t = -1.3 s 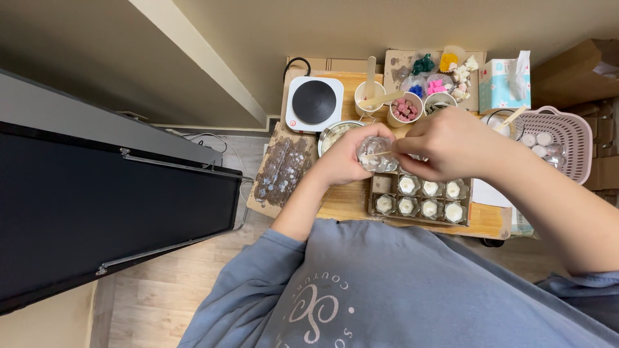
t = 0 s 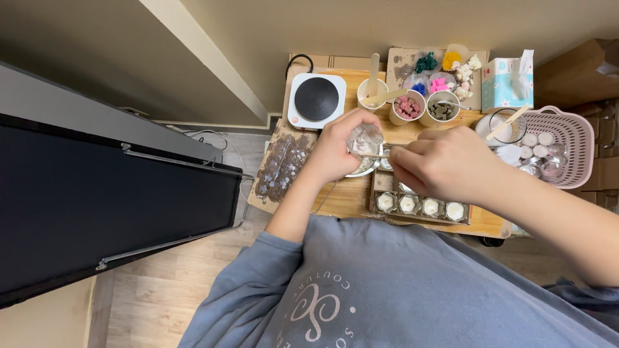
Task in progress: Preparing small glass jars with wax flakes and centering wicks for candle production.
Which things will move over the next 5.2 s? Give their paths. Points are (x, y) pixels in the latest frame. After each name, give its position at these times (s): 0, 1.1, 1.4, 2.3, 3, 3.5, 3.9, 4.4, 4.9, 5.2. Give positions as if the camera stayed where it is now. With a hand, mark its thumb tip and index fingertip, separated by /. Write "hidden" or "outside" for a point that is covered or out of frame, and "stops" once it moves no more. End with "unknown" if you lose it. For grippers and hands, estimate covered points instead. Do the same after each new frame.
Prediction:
small clear glass jar: (365, 141) (363, 145) (361, 148) (348, 144) (353, 150) (347, 148) (341, 145) (339, 150) (346, 148) (349, 152)
wooden craft stick: (375, 156) (367, 158) (366, 155) (364, 149) (362, 152) (360, 154) (371, 149) (373, 154) (364, 148) (360, 148)
left hand: (366, 148)/(375, 127) (353, 154)/(368, 134) (355, 153)/(365, 138) (343, 158)/(346, 132) (347, 162)/(358, 135) (352, 164)/(352, 138) (344, 160)/(342, 135) (348, 166)/(341, 138) (350, 161)/(356, 136) (351, 164)/(360, 141)
right hand: (397, 168)/(408, 161) (368, 169)/(378, 172) (360, 168)/(370, 174) (369, 154)/(369, 156) (363, 157)/(365, 160) (363, 159)/(364, 162) (375, 150)/(376, 152) (383, 154)/(394, 161) (373, 155)/(373, 148) (369, 160)/(366, 151)

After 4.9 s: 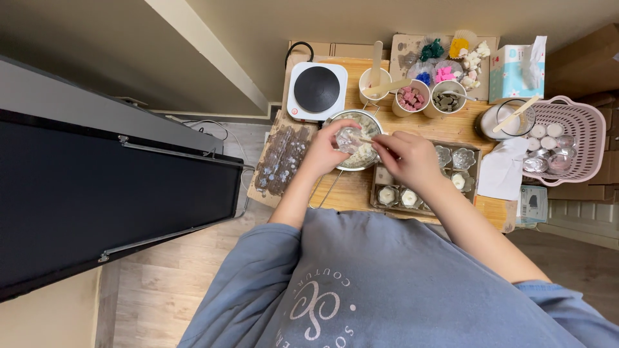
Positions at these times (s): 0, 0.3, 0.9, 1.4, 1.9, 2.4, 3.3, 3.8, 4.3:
small clear glass jar: (348, 140) (352, 144) (357, 142) (356, 139) (359, 136) (355, 137) (327, 129) (329, 138) (327, 138)
left hand: (352, 153)/(358, 127) (353, 157)/(363, 133) (356, 158)/(368, 132) (357, 150)/(367, 125) (356, 142)/(366, 119) (358, 141)/(364, 117) (334, 142)/(334, 117) (336, 151)/(334, 128) (335, 151)/(331, 128)
right hand: (376, 147)/(377, 141) (372, 152)/(369, 143) (383, 151)/(379, 141) (391, 146)/(393, 141) (375, 156)/(377, 157) (372, 150)/(367, 162) (373, 150)/(377, 148) (389, 149)/(386, 141) (390, 144)/(389, 139)

